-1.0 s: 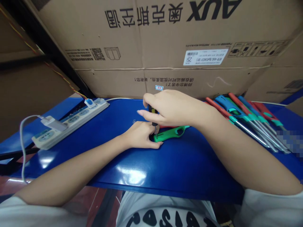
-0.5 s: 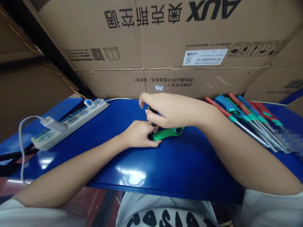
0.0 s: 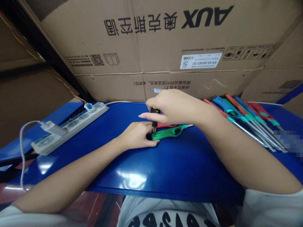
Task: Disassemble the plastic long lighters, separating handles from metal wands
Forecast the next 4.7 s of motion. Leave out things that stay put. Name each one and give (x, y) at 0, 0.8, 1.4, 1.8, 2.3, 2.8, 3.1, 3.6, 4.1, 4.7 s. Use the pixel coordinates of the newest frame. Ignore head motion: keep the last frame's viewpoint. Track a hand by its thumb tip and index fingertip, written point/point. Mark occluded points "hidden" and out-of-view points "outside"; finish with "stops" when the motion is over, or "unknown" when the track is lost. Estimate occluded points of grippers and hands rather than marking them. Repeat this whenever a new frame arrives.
left hand: (157, 140)/(152, 136) (157, 139)/(161, 129) (157, 137)/(161, 126) (158, 137)/(162, 126) (158, 137)/(156, 129) (158, 137)/(156, 131) (158, 137)/(157, 129) (158, 138)/(156, 132) stops
right hand: (144, 115)/(153, 114) (141, 116)/(144, 114) (144, 113)/(144, 113) (147, 111)/(150, 111) (145, 111)/(148, 109) (145, 110)/(148, 108) (146, 108)/(147, 107) (146, 111)/(147, 106) (147, 108)/(148, 107) (147, 111)/(147, 107)

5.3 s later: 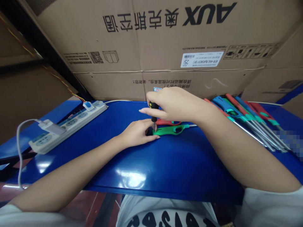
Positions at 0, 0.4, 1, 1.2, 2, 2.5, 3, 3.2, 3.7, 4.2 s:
black and yellow screwdriver: (154, 115) (155, 114) (152, 113) (154, 114) (173, 90) (180, 127) stops
left hand: (158, 137)/(155, 131) (158, 137)/(155, 131) (158, 137)/(155, 131) (158, 137)/(155, 131) (158, 136)/(154, 132) (157, 131)/(154, 132) (134, 113)/(126, 119) (134, 120)/(127, 125) (141, 106)/(143, 115) (143, 123)/(146, 117)
right hand: (145, 110)/(151, 106) (150, 108)/(148, 107) (148, 111)/(146, 107) (151, 109)/(147, 107) (155, 88)/(163, 95) (175, 128)/(174, 126) (175, 127)/(175, 127) stops

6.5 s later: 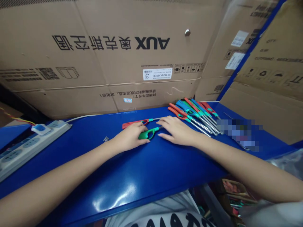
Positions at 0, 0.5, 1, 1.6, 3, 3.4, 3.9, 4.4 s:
green long lighter: (150, 133) (147, 180) (126, 183) (149, 141) (143, 140) (143, 140) (142, 131) (137, 121)
red long lighter: (143, 122) (143, 122) (143, 122) (141, 123) (140, 133) (140, 125) (138, 124) (137, 114)
orange-red long lighter: (181, 115) (181, 115) (181, 115) (181, 115) (181, 115) (181, 115) (177, 116) (175, 112)
left hand: (148, 140)/(146, 134) (152, 186)/(145, 193) (136, 195)/(129, 201) (154, 147)/(150, 143) (141, 143)/(147, 132) (141, 127)/(144, 123) (143, 137)/(148, 127) (143, 126)/(144, 111)
right hand: (160, 134)/(158, 126) (152, 188)/(159, 182) (167, 179)/(173, 184) (151, 125)/(150, 121) (165, 126)/(167, 130) unknown

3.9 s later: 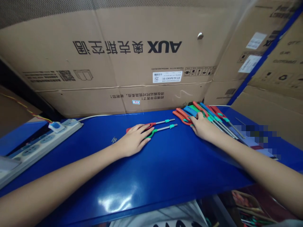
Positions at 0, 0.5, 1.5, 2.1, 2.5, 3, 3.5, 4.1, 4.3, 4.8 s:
green long lighter: (150, 133) (146, 123) (144, 120) stops
red long lighter: (148, 126) (147, 116) stops
orange-red long lighter: (187, 120) (186, 116) (145, 135) (145, 122) stops
orange-red long lighter: (189, 116) (189, 116) (185, 120) (165, 146) (135, 167) (150, 150) (148, 128) stops
blue long lighter: hidden (195, 120) (195, 120) (195, 120) (195, 120) (195, 120) (195, 118) (164, 155) (152, 155) (142, 123)
left hand: (150, 139)/(155, 129) (151, 128)/(152, 113) (151, 141)/(146, 137) (168, 152)/(164, 145) (141, 173)/(135, 176) (152, 154)/(147, 153) (154, 133)/(152, 127) (166, 159)/(160, 156) (152, 162)/(147, 162) (146, 129)/(142, 127)
right hand: (191, 125)/(191, 121) (191, 122)/(191, 121) (189, 125)/(191, 122) (170, 147)/(173, 148) (178, 161)/(181, 165) (173, 147)/(168, 142) (196, 119)/(201, 115) (168, 155)/(172, 155) (174, 159)/(176, 161) (196, 123)/(199, 123)

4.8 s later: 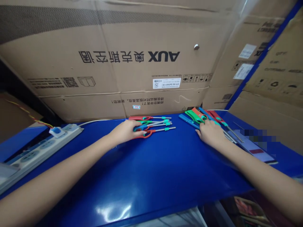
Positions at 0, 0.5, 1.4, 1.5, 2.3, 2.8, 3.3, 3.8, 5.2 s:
blue long lighter: (143, 127) (145, 125) (147, 120) stops
blue long lighter: (195, 125) (184, 125) (164, 194) (144, 181) (148, 119) (147, 116) stops
green long lighter: (198, 119) (198, 119) (198, 119) (198, 119) (198, 119) (172, 169) (170, 202) (174, 187) (148, 123)
left hand: (147, 133)/(143, 132) (150, 121)/(153, 111) (149, 205)/(146, 206) (144, 196)/(141, 198) (149, 123)/(148, 119) (170, 171)/(165, 168) (161, 213)/(155, 218) (166, 191)/(156, 202) (149, 127)/(148, 123)
right hand: (195, 128)/(198, 127) (186, 128)/(187, 131) (180, 193)/(186, 196) (183, 182)/(189, 188) (202, 125)/(203, 122) (175, 171)/(177, 172) (178, 208)/(185, 211) (172, 194)/(179, 186) (199, 125)/(200, 124)

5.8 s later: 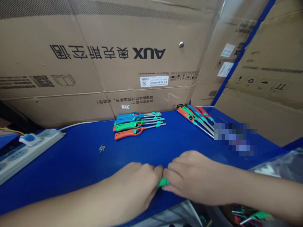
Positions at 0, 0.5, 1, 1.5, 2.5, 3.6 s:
green long lighter: (161, 183) (135, 142) (138, 136) (134, 139) stops
orange-red long lighter: (189, 117) (188, 116) (187, 113) (161, 185) (138, 129) (134, 133)
green long lighter: (192, 115) (192, 115) (192, 115) (192, 115) (188, 117) (132, 167)
left hand: (150, 183)/(153, 186) (142, 148)/(139, 146) (147, 140)/(140, 129) (163, 192)/(151, 197) (140, 132)/(141, 126) (137, 171)/(133, 170)
right hand: (165, 190)/(172, 184) (185, 126)/(188, 125) (190, 121)/(189, 118) (164, 196)/(174, 190) (192, 122)/(194, 120) (182, 147)/(175, 145)

